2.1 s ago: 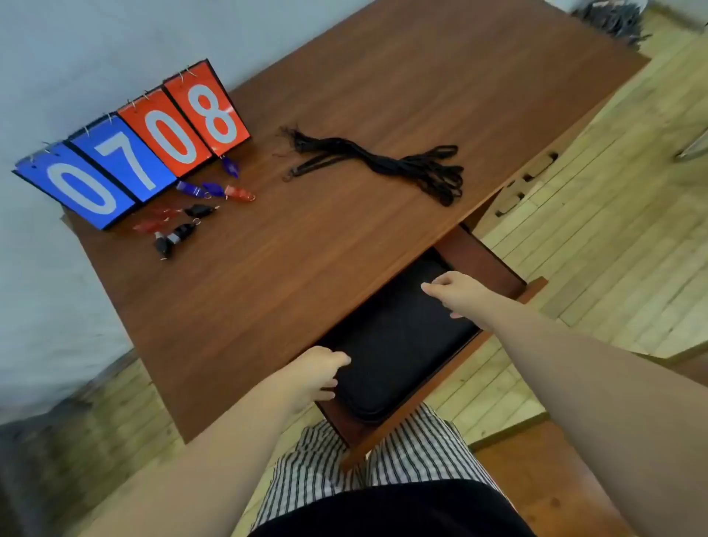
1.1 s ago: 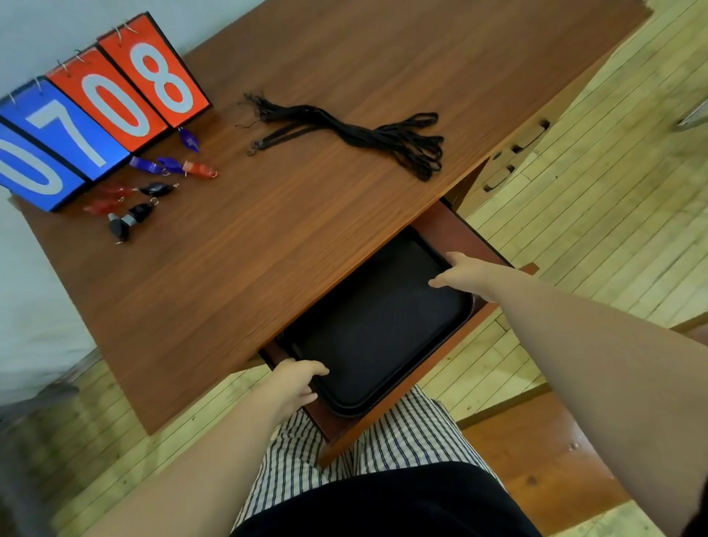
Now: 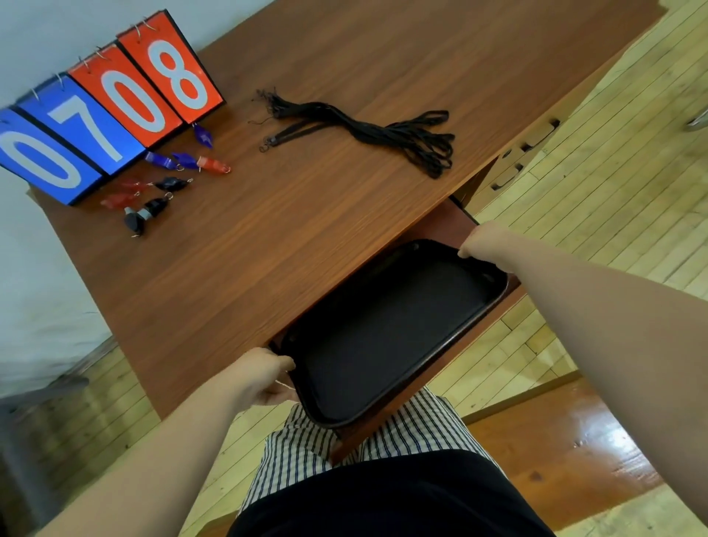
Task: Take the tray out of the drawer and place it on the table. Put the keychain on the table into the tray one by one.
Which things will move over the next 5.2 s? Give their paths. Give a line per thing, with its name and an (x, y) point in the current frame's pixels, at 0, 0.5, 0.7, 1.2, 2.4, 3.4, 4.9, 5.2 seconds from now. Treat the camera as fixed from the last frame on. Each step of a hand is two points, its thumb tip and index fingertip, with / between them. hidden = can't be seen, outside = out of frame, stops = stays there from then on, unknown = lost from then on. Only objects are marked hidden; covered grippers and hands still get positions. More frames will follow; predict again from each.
black plastic tray: (393, 330) (372, 283) (350, 281) (272, 269) (254, 248) (259, 249) (267, 241) (267, 241)
left hand: (291, 366)/(296, 372) (253, 333)/(263, 349) (218, 329)/(230, 342) (146, 296)/(152, 310) (169, 300)/(163, 299) (165, 299)/(166, 300) (149, 280)/(151, 303) (131, 218)/(116, 219)
right hand: (462, 254)/(470, 251) (465, 222)/(473, 224) (449, 196)/(455, 204) (361, 197)/(366, 208) (334, 193)/(336, 173) (343, 202)/(331, 190) (308, 182)/(317, 165) (197, 178)/(197, 146)

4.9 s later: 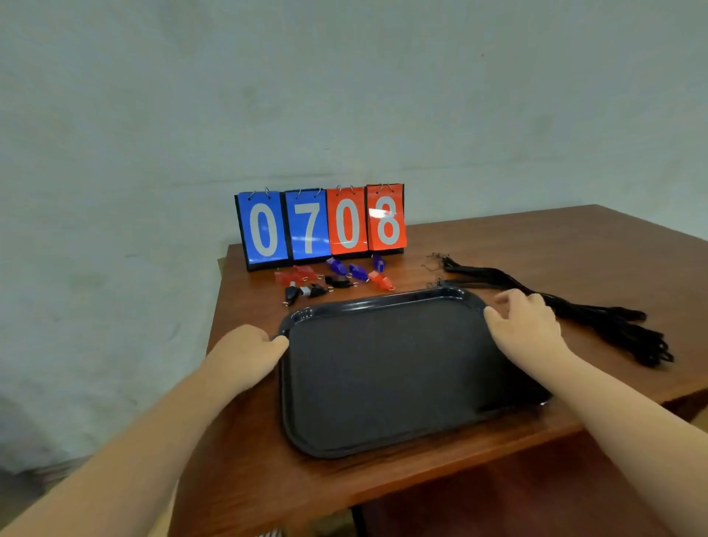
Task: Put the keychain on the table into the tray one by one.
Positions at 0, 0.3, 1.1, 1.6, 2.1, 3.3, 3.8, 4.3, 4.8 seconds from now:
blue whistle keychain: (378, 264) (378, 264) (378, 264) (378, 264) (378, 264) hidden hidden hidden (298, 266)
orange-red whistle keychain: (381, 280) (378, 276) hidden hidden (304, 290) hidden hidden (280, 280) hidden
all-black whistle keychain: (338, 281) (338, 281) (325, 287) (309, 283) (291, 277) (248, 276) (255, 276) (255, 268) hidden
black whistle keychain with gray tip: (313, 290) (313, 290) hidden hidden hidden (296, 291) hidden hidden hidden
left hand: (281, 334)/(266, 358) (301, 278)/(289, 275) (299, 272)/(283, 265) (296, 261)/(285, 256) (289, 256)/(310, 257) (252, 257)/(254, 265) (263, 259)/(262, 265) (270, 250)/(273, 259) (289, 252)/(303, 246)
right hand: (488, 307)/(496, 300) (370, 276)/(382, 255) (326, 279)/(313, 266) (325, 275)/(324, 273) (292, 256)/(289, 238) (288, 290)/(294, 278) (365, 265)/(371, 251) (362, 274)/(366, 259) (280, 264)/(267, 241)

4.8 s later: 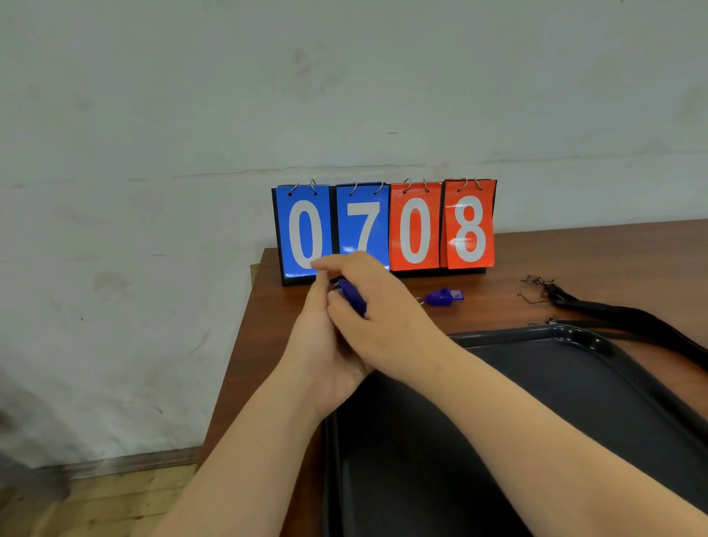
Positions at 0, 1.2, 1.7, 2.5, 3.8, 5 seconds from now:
blue whistle keychain: (442, 297) (423, 270) (457, 369) (362, 351) (356, 379) (356, 379)
blue whistle keychain: (351, 295) (347, 316) (314, 378) (315, 327) (336, 308) (362, 393)
all-black whistle keychain: hidden (324, 291) (278, 352) (284, 309) (306, 287) (299, 302)
black whistle keychain with gray tip: hidden (315, 305) (270, 368) (280, 322) (296, 304) (295, 317)
left hand: (340, 274)/(358, 266) (350, 279)/(340, 281) (316, 339)/(300, 340) (309, 292)/(301, 294) (339, 270)/(328, 274) (306, 280)/(310, 290)
right hand: (325, 293)/(309, 258) (408, 275)/(415, 254) (444, 350)/(431, 347) (358, 358)/(354, 340) (366, 319)/(367, 296) (361, 401)/(362, 375)

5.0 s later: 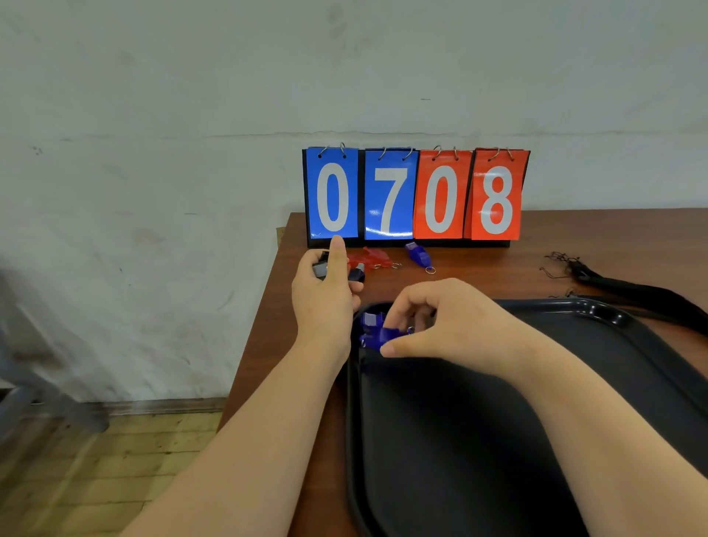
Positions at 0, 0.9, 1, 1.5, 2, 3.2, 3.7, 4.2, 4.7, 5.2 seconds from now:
blue whistle keychain: (382, 338) (382, 318) (380, 329) (382, 347) (380, 347) (378, 332) stops
orange-red whistle keychain: hidden hidden hidden hidden hidden hidden hidden hidden (365, 255) (403, 252)
all-black whistle keychain: (325, 257) (322, 258) (322, 258) (322, 257) (322, 257) (321, 258) (322, 257) (321, 257) (335, 244) (352, 228)
black whistle keychain with gray tip: (321, 270) (318, 271) (317, 271) (317, 270) (317, 270) (317, 271) (317, 270) (316, 271) (318, 258) (335, 255)
left hand: (333, 235)/(336, 247) (329, 237)/(333, 251) (331, 237)/(334, 251) (330, 236)/(332, 248) (331, 236)/(334, 249) (330, 237)/(333, 250) (330, 236)/(332, 250) (329, 236)/(331, 249) (340, 224)/(342, 230) (362, 224)/(369, 220)
right hand: (380, 346)/(382, 325) (379, 330)/(370, 309) (377, 342)/(372, 320) (378, 357)/(387, 332) (383, 358)/(390, 336) (379, 340)/(390, 323) (377, 338)/(381, 305) (377, 341)/(375, 301) (385, 284)/(389, 256) (401, 245)/(402, 250)

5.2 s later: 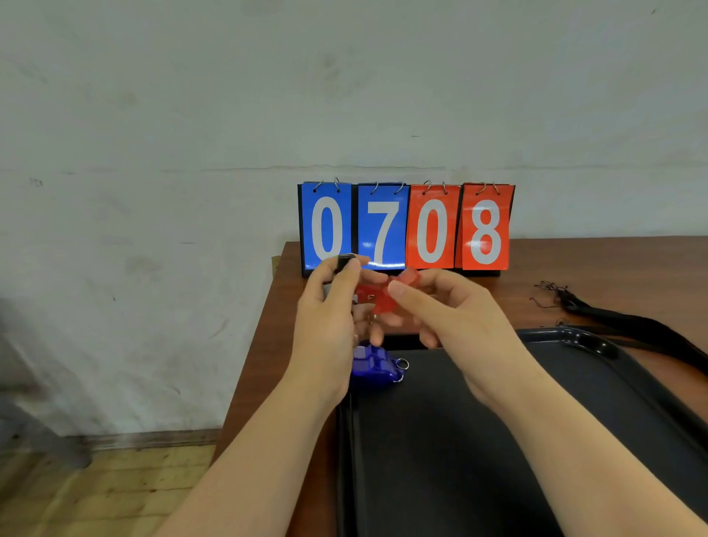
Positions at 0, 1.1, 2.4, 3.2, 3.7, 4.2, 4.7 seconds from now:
orange-red whistle keychain: (393, 292) (377, 393) stops
all-black whistle keychain: (345, 264) (311, 284) (398, 273) (386, 360) (375, 407) (372, 402) (372, 398)
black whistle keychain with gray tip: (329, 290) (309, 301) (365, 299) (314, 301) (305, 301) stops
left hand: (354, 261)/(361, 255) (319, 274)/(319, 273) (401, 276)/(406, 270) (329, 265)/(326, 262) (319, 268)/(316, 265) stops
right hand: (392, 283)/(393, 286) (383, 402)/(373, 371) (408, 320)/(413, 293) (397, 368)/(396, 351) (380, 417)/(376, 391) (376, 415)/(383, 391) (375, 409)/(384, 387)

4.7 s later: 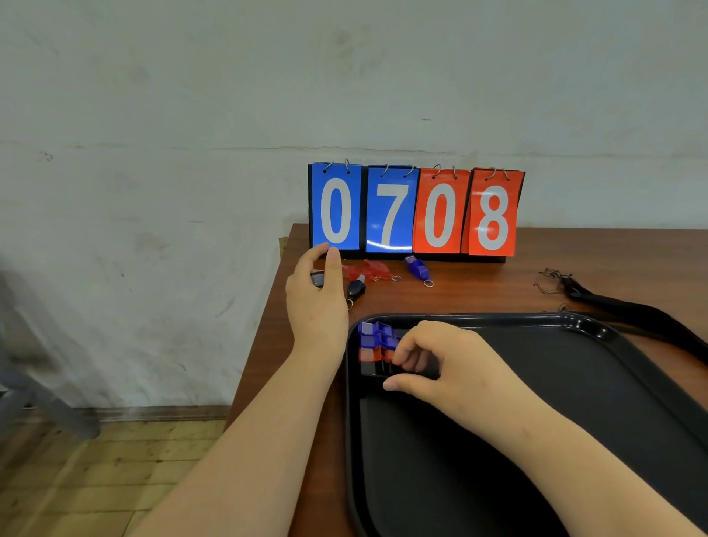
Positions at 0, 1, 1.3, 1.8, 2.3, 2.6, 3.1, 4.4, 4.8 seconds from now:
black whistle keychain with gray tip: (317, 279) (423, 298) (431, 287) (381, 386) (377, 397) (381, 390) stops
left hand: (331, 247)/(324, 241) (426, 257)/(440, 290) (353, 233)/(367, 242) (315, 258)/(333, 265) (316, 259)/(332, 266) (317, 259)/(333, 264) (316, 259)/(333, 265) (307, 262)/(318, 263) (302, 264)/(312, 260)
right hand: (382, 382)/(391, 362) (416, 313)/(421, 288) (430, 298)/(423, 280) (385, 404)/(386, 381) (379, 414)/(379, 386) (381, 406)/(387, 381) (382, 405)/(393, 380) (395, 374)/(395, 342) (350, 296)/(348, 243)

